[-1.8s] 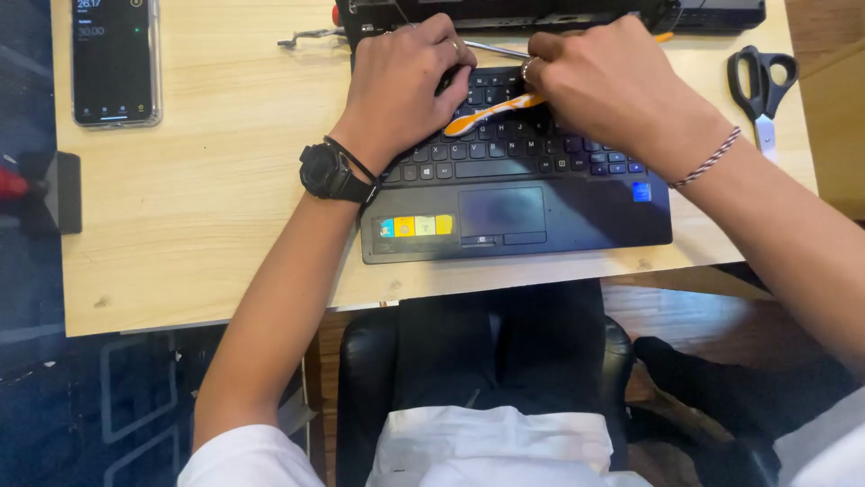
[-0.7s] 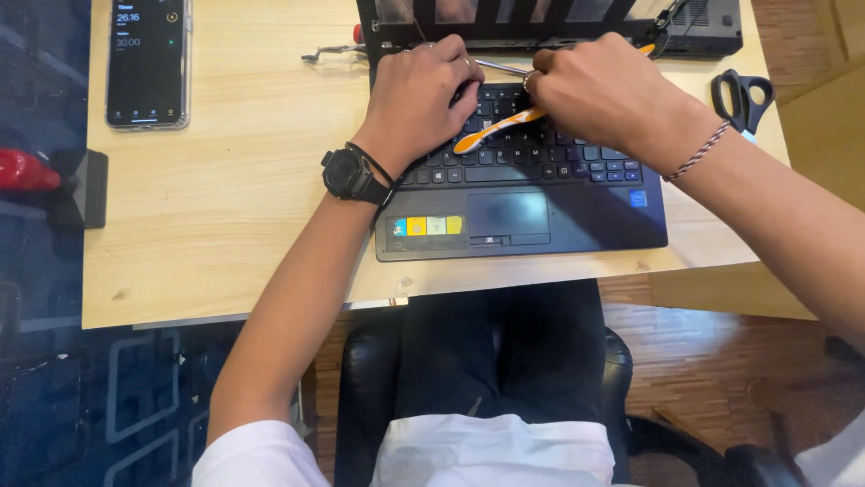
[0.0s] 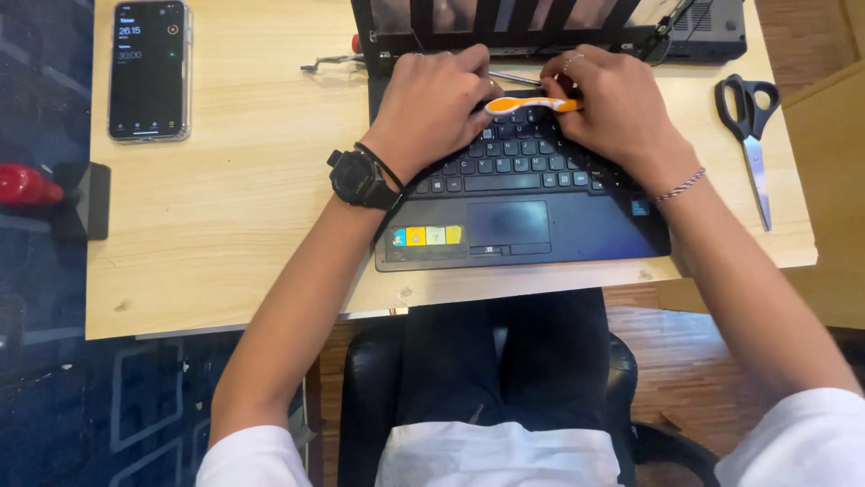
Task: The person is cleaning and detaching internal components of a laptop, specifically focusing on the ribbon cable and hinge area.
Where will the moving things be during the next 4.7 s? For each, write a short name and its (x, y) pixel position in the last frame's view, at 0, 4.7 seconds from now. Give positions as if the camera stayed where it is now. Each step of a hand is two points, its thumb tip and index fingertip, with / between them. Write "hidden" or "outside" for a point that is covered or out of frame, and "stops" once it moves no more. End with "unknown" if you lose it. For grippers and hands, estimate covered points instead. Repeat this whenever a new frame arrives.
orange and white toothbrush: (547, 103) (609, 60)
right hand: (568, 95)/(554, 92) (596, 50)/(614, 56)

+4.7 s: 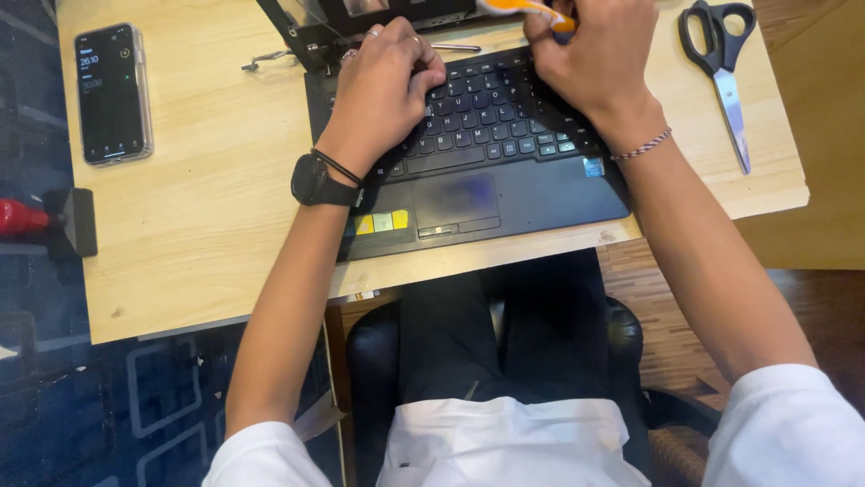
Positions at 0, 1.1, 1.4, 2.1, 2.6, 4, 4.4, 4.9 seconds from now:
orange and white toothbrush: (538, 9) (483, 58) (469, 61) (483, 60) outside outside outside (489, 28)
left hand: (433, 72)/(431, 80) (412, 96)/(429, 81) (410, 96)/(419, 86) (417, 96)/(420, 91) (449, 76)/(426, 56) (402, 89)/(441, 76) (359, 80)/(375, 64) (349, 89)/(363, 81)
right hand: (520, 1)/(544, 4) (497, 59)/(486, 48) (489, 61)/(483, 53) (493, 68)/(476, 48) (533, 6)/outside (525, 3)/outside (539, 0)/outside (499, 36)/(482, 16)

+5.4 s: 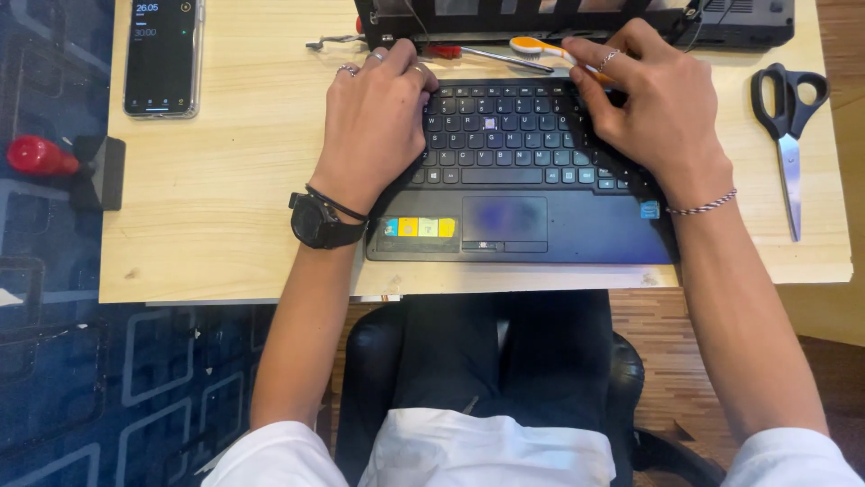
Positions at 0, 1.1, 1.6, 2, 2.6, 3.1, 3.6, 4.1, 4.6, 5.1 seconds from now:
orange and white toothbrush: (568, 55) (563, 55) (468, 56) (479, 65) (483, 80) (476, 84) (480, 79) (465, 82) (462, 82) (502, 44)
left hand: (418, 94)/(423, 93) (405, 84)/(415, 94) (415, 94)/(416, 95) (417, 95)/(420, 97) (388, 93)/(396, 90) (380, 92)/(389, 97) (381, 88)/(390, 96) (392, 90)/(394, 85) (400, 87)/(399, 80) (409, 99)/(394, 84)
right hand: (578, 67)/(567, 45) (572, 66)/(563, 45) (488, 66)/(470, 41) (488, 73)/(474, 51) (489, 89)/(482, 70) (487, 90)/(479, 70) (486, 90)/(481, 73) (488, 96)/(476, 88) (483, 95)/(472, 87) (509, 64)/(500, 33)

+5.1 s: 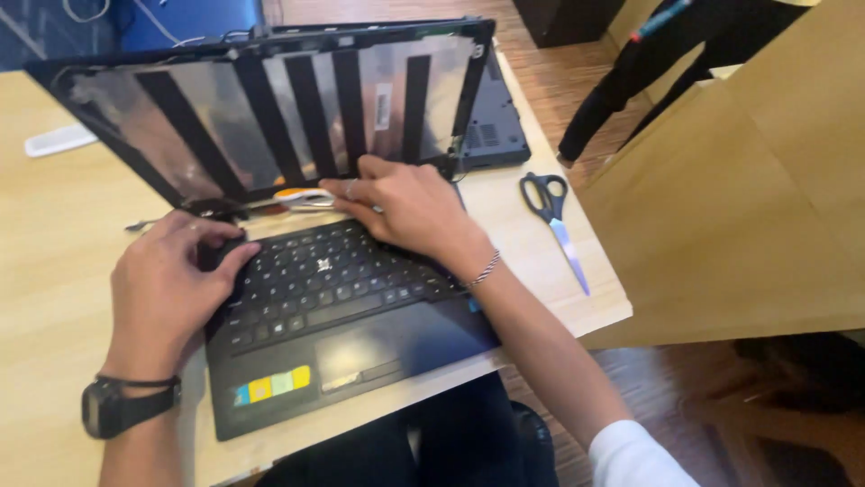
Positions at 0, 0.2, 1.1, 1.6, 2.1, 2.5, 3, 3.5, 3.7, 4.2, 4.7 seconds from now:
orange and white toothbrush: (324, 193) (314, 194) (318, 199) (316, 198) (317, 201) (317, 199) (319, 198) (322, 198) (318, 196) (314, 208) (308, 215)
left hand: (255, 249)/(239, 239) (261, 242)/(247, 241) (223, 254)/(236, 236) (250, 249)/(262, 244) (255, 249)/(261, 245) (260, 245)/(259, 238) (261, 244)/(260, 237) (273, 235)/(258, 225) (274, 237)/(256, 227) (261, 252)/(254, 249) (254, 252)/(257, 245)
right hand: (333, 208)/(322, 184) (332, 204)/(316, 182) (331, 208)/(318, 195) (329, 210)/(332, 202) (332, 210)/(321, 195) (329, 213)/(328, 202) (331, 212)/(332, 203) (334, 210)/(338, 201) (334, 210)/(329, 197) (327, 220)/(319, 208) (320, 225)/(313, 214)

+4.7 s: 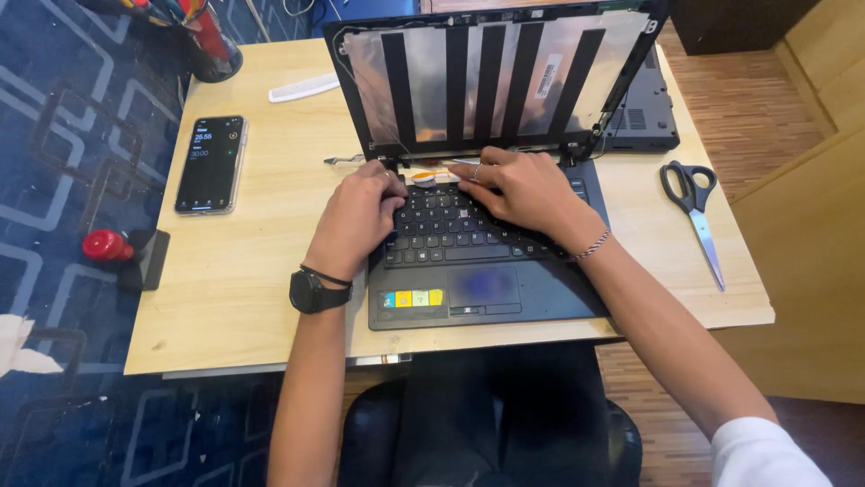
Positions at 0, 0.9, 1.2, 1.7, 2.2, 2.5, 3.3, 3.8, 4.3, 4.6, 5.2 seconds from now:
orange and white toothbrush: (451, 176) (437, 181) (422, 190) (436, 183) (479, 141) (465, 153) (469, 155) (465, 157) stops
left hand: (400, 201)/(404, 196) (387, 203)/(387, 184) (390, 202)/(388, 184) (393, 202)/(389, 180) (402, 191)/(390, 180) (391, 192)/(381, 191) (382, 200)/(370, 216) (380, 206)/(396, 188) (384, 210)/(389, 194) (387, 211)/(395, 192) (394, 192)/(387, 186)
right hand: (461, 185)/(455, 177) (445, 192)/(433, 185) (439, 198)/(425, 189) (445, 198)/(437, 191) (492, 154)/(478, 134) (481, 165)/(464, 144) (483, 164)/(470, 144) (481, 169)/(467, 148) stops

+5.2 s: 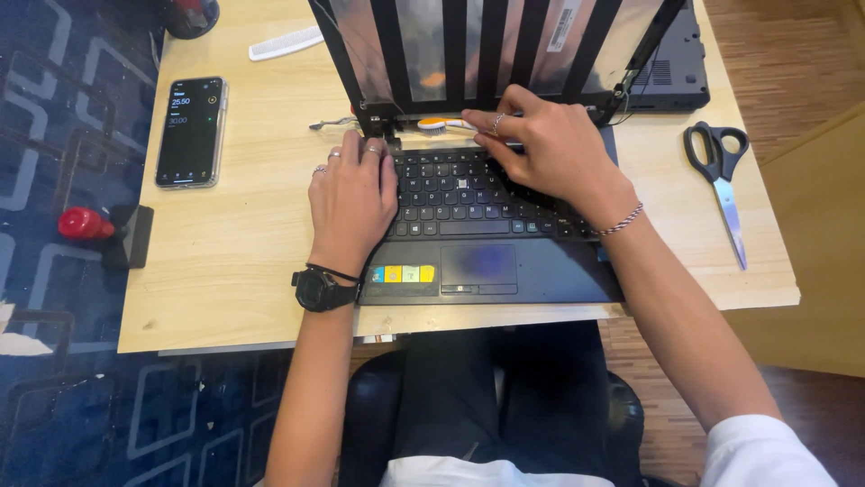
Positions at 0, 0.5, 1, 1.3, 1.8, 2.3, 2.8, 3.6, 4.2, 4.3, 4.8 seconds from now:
orange and white toothbrush: (464, 124) (461, 126) (464, 127) (466, 125) (446, 134) (429, 146) (432, 148) (430, 151) (439, 155) (414, 158) (429, 157)
left hand: (387, 160)/(380, 154) (392, 153)/(384, 151) (393, 163)/(386, 162) (374, 153)/(377, 157) (365, 171)/(386, 168) (372, 173)/(380, 162) (380, 171)/(379, 170) (357, 153)/(365, 160) (353, 152)/(361, 158) stops
right hand: (478, 138)/(467, 113) (476, 141)/(470, 129) (476, 140)/(470, 127) (476, 142)/(476, 132) (463, 151)/(447, 125) (454, 161)/(433, 138) (457, 159)/(433, 139) (464, 161)/(436, 150) (462, 160)/(453, 156) (454, 169)/(424, 155) (451, 163)/(428, 154)

